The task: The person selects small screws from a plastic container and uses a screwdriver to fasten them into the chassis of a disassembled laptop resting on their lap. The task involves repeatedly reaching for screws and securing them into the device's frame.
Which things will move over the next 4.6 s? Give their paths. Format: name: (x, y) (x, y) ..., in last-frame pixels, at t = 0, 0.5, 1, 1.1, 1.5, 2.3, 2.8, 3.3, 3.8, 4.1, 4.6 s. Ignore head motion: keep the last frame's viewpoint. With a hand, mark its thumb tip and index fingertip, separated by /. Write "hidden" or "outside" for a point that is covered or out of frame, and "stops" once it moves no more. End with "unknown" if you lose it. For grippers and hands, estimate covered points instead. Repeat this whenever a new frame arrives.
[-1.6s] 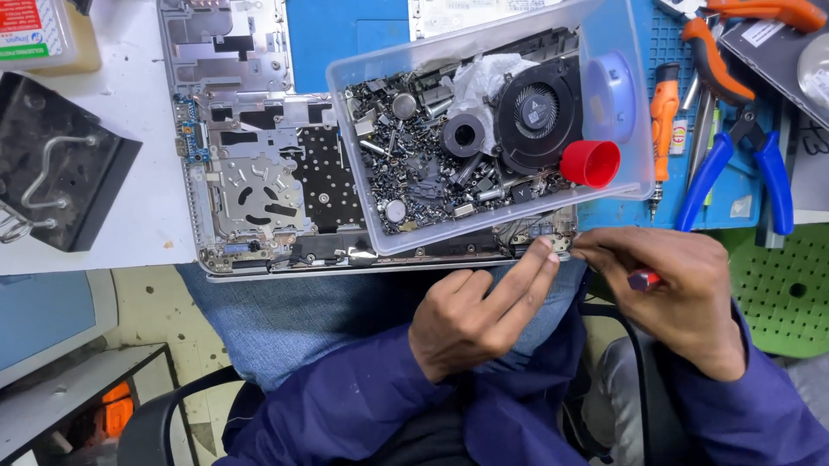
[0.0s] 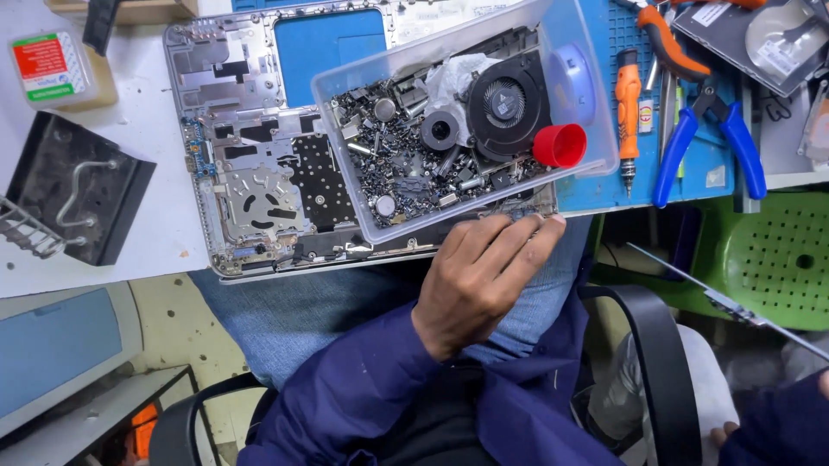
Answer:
red-handled long screwdriver: hidden (712, 239) (699, 235) (695, 233) (688, 229) (792, 230) (785, 293) (724, 274) (755, 251) (754, 204) (803, 250)
left hand: (536, 244)/(558, 223) (538, 240)/(561, 216) (526, 246)/(576, 231) (526, 245)/(576, 232) (520, 246)/(573, 232) (557, 252)/(556, 240) stops

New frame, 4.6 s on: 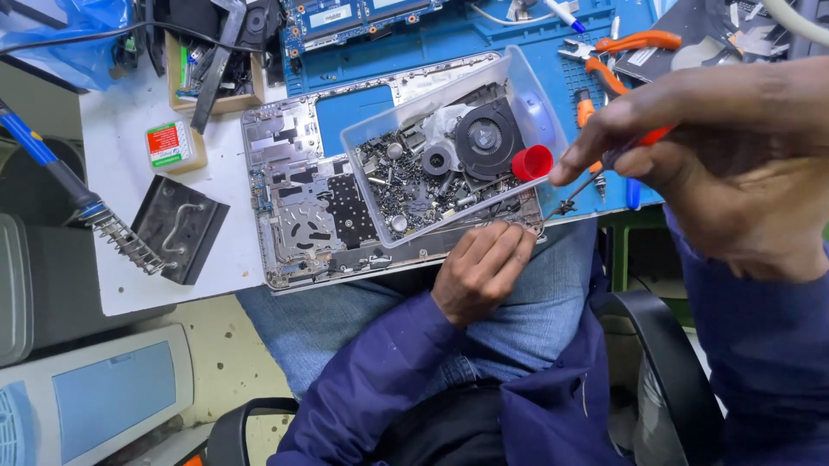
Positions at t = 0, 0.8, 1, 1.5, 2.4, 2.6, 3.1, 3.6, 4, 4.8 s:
red-handled long screwdriver: (605, 166) (585, 184) (600, 167) (621, 153) (614, 172) (621, 178) (675, 233) (649, 279) (594, 192) (732, 68)
clear plastic container of screws and parts: (455, 150) (455, 150) (455, 150) (455, 150) (455, 150) (455, 150) (455, 150) (455, 150) (452, 164) outside
left hand: (530, 242)/(534, 233) (528, 238)/(532, 235) (525, 243)/(534, 234) (512, 244)/(536, 234) (516, 248)/(536, 233) (511, 257)/(537, 234) (498, 271)/(530, 251) (449, 311)/(452, 303) (429, 294)/(434, 284) (430, 295)/(434, 279)
right hand: (619, 156)/(603, 123) (592, 155)/(593, 121) (599, 120)/(613, 76) (645, 92)/(639, 90) (609, 119)/(625, 87) (652, 169)/(613, 112) (689, 251)/(714, 199) (517, 273)/(519, 243) (502, 213)/(486, 204) (658, 30)/(642, 44)

